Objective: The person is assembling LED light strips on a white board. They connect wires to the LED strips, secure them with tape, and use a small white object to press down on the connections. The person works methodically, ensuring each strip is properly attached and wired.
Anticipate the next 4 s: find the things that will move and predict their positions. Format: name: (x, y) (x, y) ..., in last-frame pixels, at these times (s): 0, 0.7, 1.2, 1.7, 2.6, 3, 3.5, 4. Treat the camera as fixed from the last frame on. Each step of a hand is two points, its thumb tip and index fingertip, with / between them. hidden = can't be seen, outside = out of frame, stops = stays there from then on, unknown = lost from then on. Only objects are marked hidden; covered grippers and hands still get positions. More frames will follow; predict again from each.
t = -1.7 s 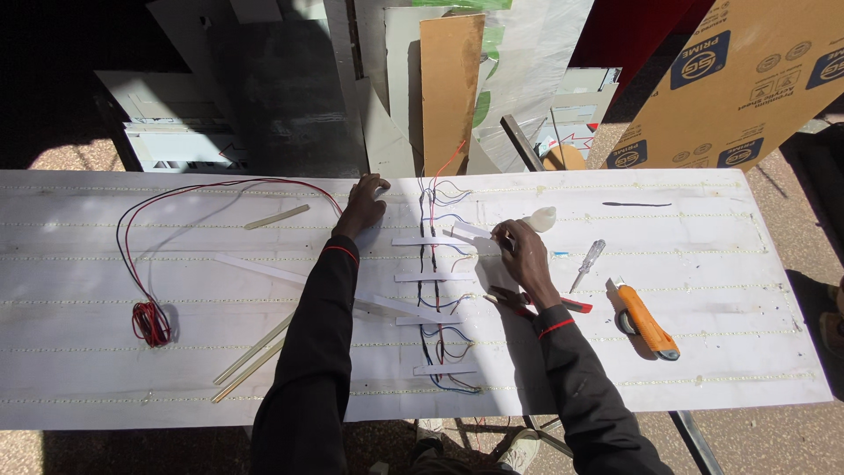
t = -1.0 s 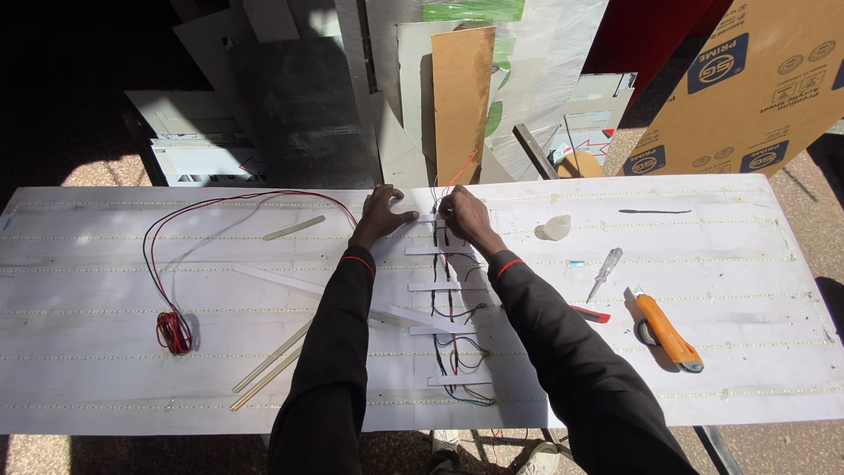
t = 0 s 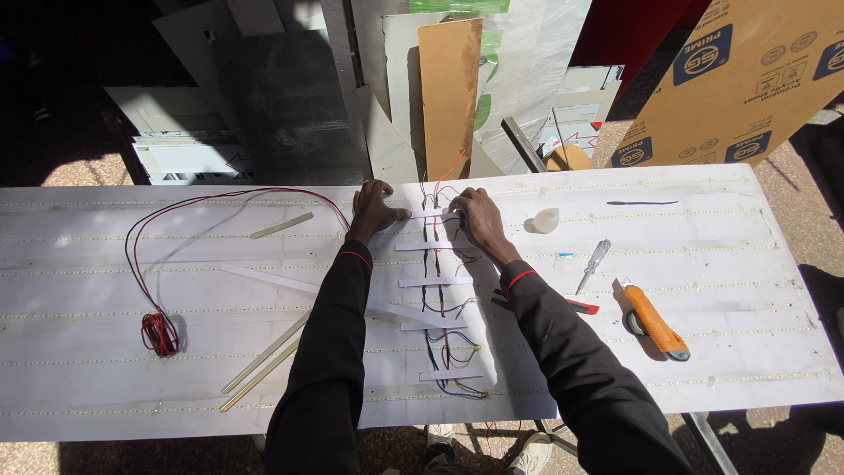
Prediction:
right hand: (452, 214)/(445, 214) (456, 219)/(447, 220) (454, 223)/(453, 231) (455, 225)/(454, 230) stops

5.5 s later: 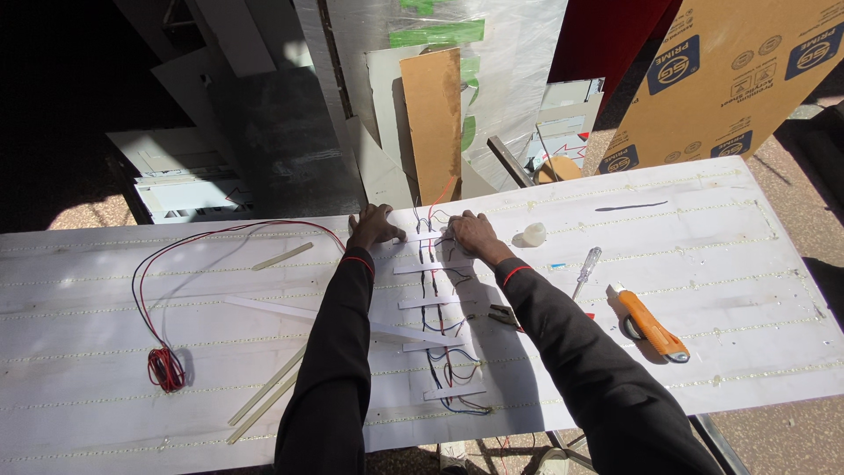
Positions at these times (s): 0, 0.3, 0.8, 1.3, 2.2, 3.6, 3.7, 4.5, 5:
right hand: (450, 230)/(450, 240) (448, 236)/(451, 243) (453, 226)/(450, 226) (446, 228)/(447, 226) (460, 215)/(452, 207) (449, 240)/(449, 247) stops

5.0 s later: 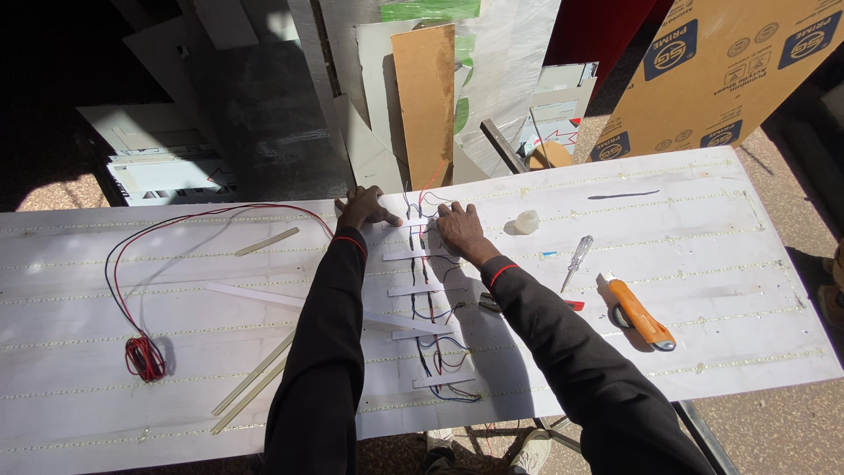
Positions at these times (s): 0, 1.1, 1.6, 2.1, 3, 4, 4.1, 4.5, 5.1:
left hand: (407, 230)/(387, 198) (409, 231)/(385, 199) (408, 232)/(387, 199) (396, 237)/(391, 197) (396, 238)/(389, 199) (416, 227)/(385, 198) (417, 228)/(385, 197) (417, 227)/(386, 195) (437, 223)/(409, 192)
right hand: (440, 229)/(438, 234) (436, 231)/(435, 235) (437, 233)/(438, 236) (438, 231)/(441, 237) (442, 229)/(441, 237) (439, 230)/(438, 238) (439, 232)/(439, 239) (438, 230)/(424, 232) (456, 221)/(432, 203)

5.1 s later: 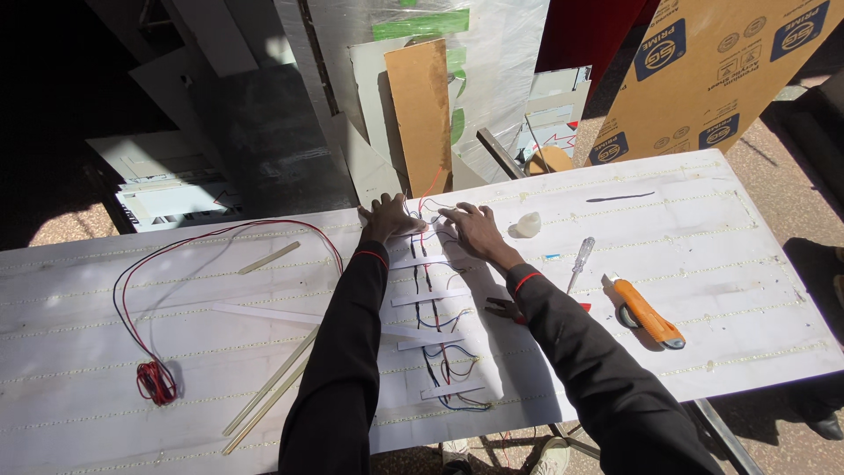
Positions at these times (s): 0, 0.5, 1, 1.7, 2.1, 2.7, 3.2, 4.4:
left hand: (438, 232)/(409, 203) (440, 234)/(409, 205) (440, 235)/(408, 205) (430, 234)/(411, 203) (428, 224)/(411, 202) (423, 212)/(413, 200) (423, 217)/(425, 213) (410, 209)/(413, 206)
right hand: (456, 229)/(432, 213) (461, 241)/(444, 230) stops

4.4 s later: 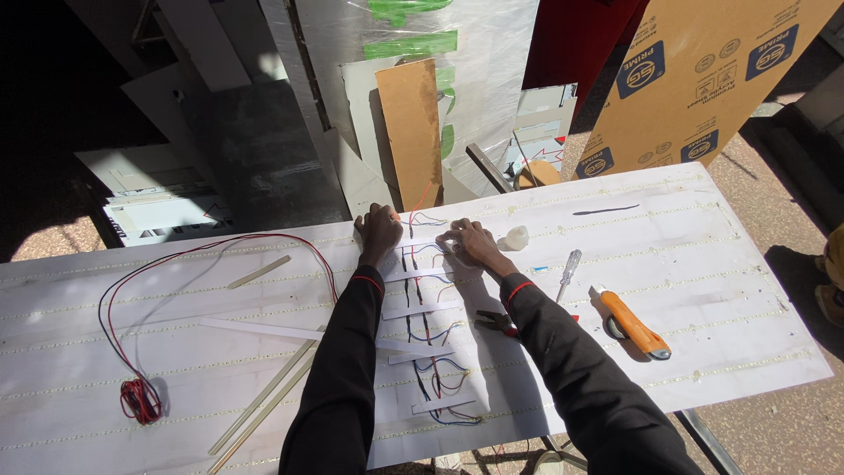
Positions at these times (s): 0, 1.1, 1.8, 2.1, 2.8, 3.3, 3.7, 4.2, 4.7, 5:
left hand: (401, 223)/(403, 219) (406, 215)/(400, 211) (399, 221)/(401, 200) (406, 220)/(408, 214) (415, 229)/(406, 219) (417, 227)/(406, 217) (411, 234)/(412, 220) (410, 234)/(415, 226) (408, 237)/(411, 235) (408, 236)/(413, 235)
right hand: (444, 253)/(433, 240) (446, 231)/(420, 219) (438, 228)/(418, 223) (438, 230)/(419, 224) (438, 233)/(419, 224) (447, 230)/(429, 200) (445, 233)/(425, 211) (448, 234)/(436, 220) (446, 239)/(428, 232) (443, 241)/(424, 218)

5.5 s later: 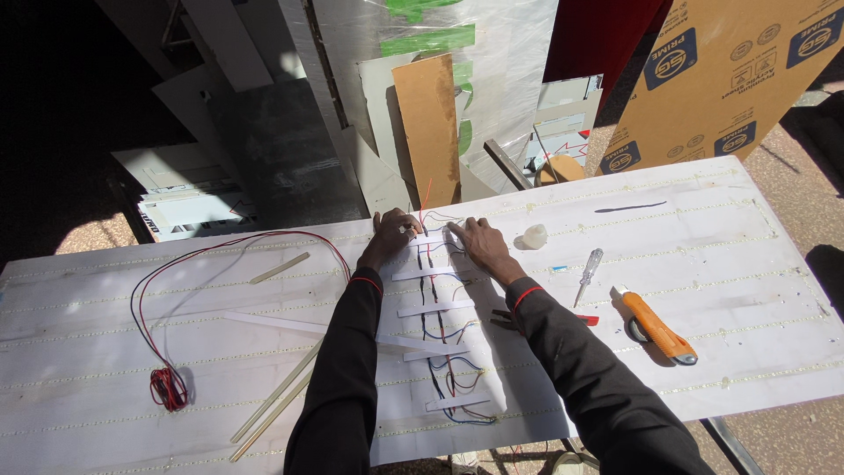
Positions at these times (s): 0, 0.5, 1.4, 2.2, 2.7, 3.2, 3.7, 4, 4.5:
right hand: (464, 240)/(441, 225) (459, 241)/(439, 230) (463, 237)/(441, 223) (453, 235)/(440, 234) (453, 236)/(440, 234) (452, 236)/(441, 232) (453, 236)/(442, 233) (453, 237)/(442, 233) (454, 237)/(453, 237)

